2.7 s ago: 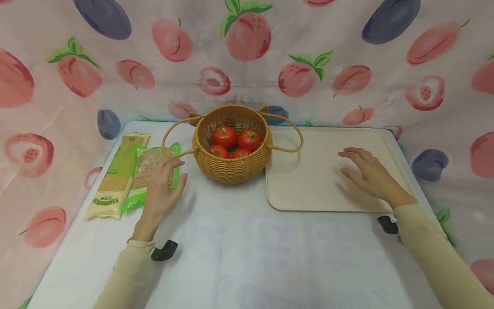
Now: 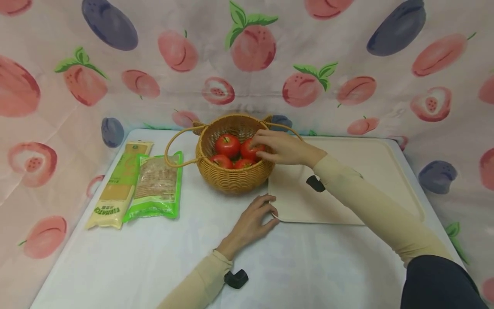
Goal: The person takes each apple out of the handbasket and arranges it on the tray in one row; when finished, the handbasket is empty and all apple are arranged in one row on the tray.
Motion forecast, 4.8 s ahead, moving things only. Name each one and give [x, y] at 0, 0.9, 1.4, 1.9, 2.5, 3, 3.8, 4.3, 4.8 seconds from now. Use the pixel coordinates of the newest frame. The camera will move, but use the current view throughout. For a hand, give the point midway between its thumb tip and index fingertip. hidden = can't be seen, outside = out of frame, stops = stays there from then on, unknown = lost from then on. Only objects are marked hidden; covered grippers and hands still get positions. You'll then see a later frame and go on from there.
red apple: [244, 164] [244, 164] [244, 164] [244, 164] [239, 166] [238, 165] [237, 161] [240, 155] [245, 149]
right hand: [254, 153] [244, 163] [241, 166] [241, 167] [240, 172] [239, 173] [235, 163] [236, 154] [238, 146]

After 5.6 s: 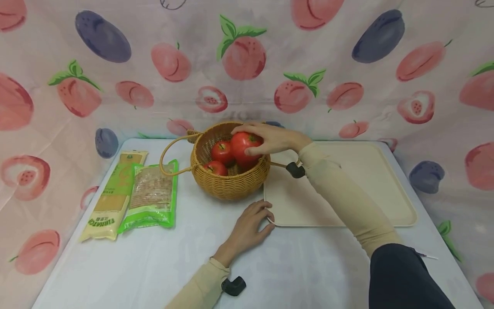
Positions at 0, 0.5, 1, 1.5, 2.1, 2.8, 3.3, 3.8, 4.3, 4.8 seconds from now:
red apple: [246, 147] [252, 141] [264, 137] [278, 135] [296, 136] [311, 140] [317, 145] [316, 153] [313, 160] [313, 160]
right hand: [240, 144] [247, 138] [259, 134] [274, 132] [290, 132] [304, 136] [310, 140] [308, 147] [306, 154] [310, 153]

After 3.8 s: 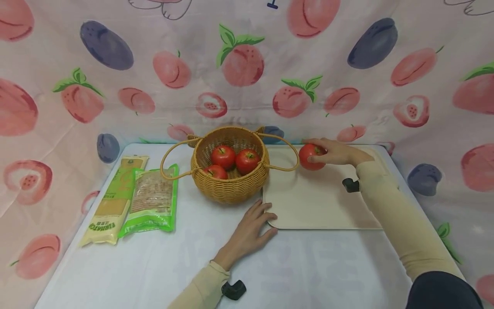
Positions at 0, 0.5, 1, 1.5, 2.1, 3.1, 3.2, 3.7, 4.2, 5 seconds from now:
right hand: [307, 151] [304, 157] [309, 157] [312, 152] [309, 142] [280, 140] [277, 139] [261, 140] [248, 144] [241, 160]

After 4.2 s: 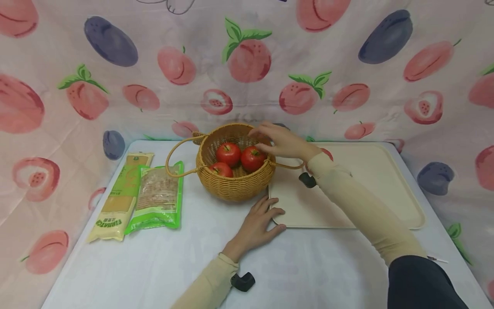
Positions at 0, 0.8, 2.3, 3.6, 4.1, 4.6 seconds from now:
red apple: [252, 159] [252, 159] [249, 165] [245, 165] [243, 163] [244, 159]
right hand: [254, 142] [247, 158] [247, 166] [242, 169] [238, 166] [239, 163]

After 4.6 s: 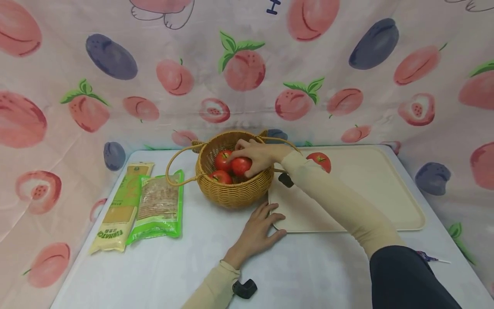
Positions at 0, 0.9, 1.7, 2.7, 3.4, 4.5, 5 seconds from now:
red apple: [242, 165] [250, 155] [267, 149] [301, 150] [322, 153] [341, 159] [342, 161]
right hand: [238, 168] [243, 154] [262, 148] [295, 150] [315, 152] [334, 158] [336, 160]

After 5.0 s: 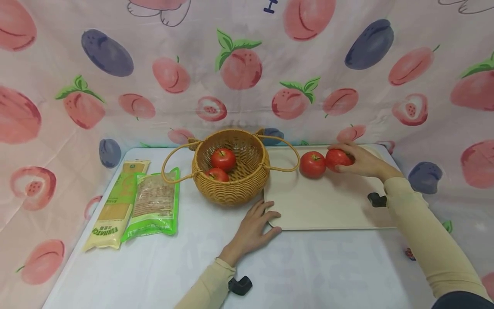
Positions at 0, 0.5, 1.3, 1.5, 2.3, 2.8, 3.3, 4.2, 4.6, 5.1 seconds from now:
right hand: [332, 159] [332, 162] [330, 164] [330, 163] [328, 158] [318, 150] [299, 150] [266, 150] [259, 154] [251, 158]

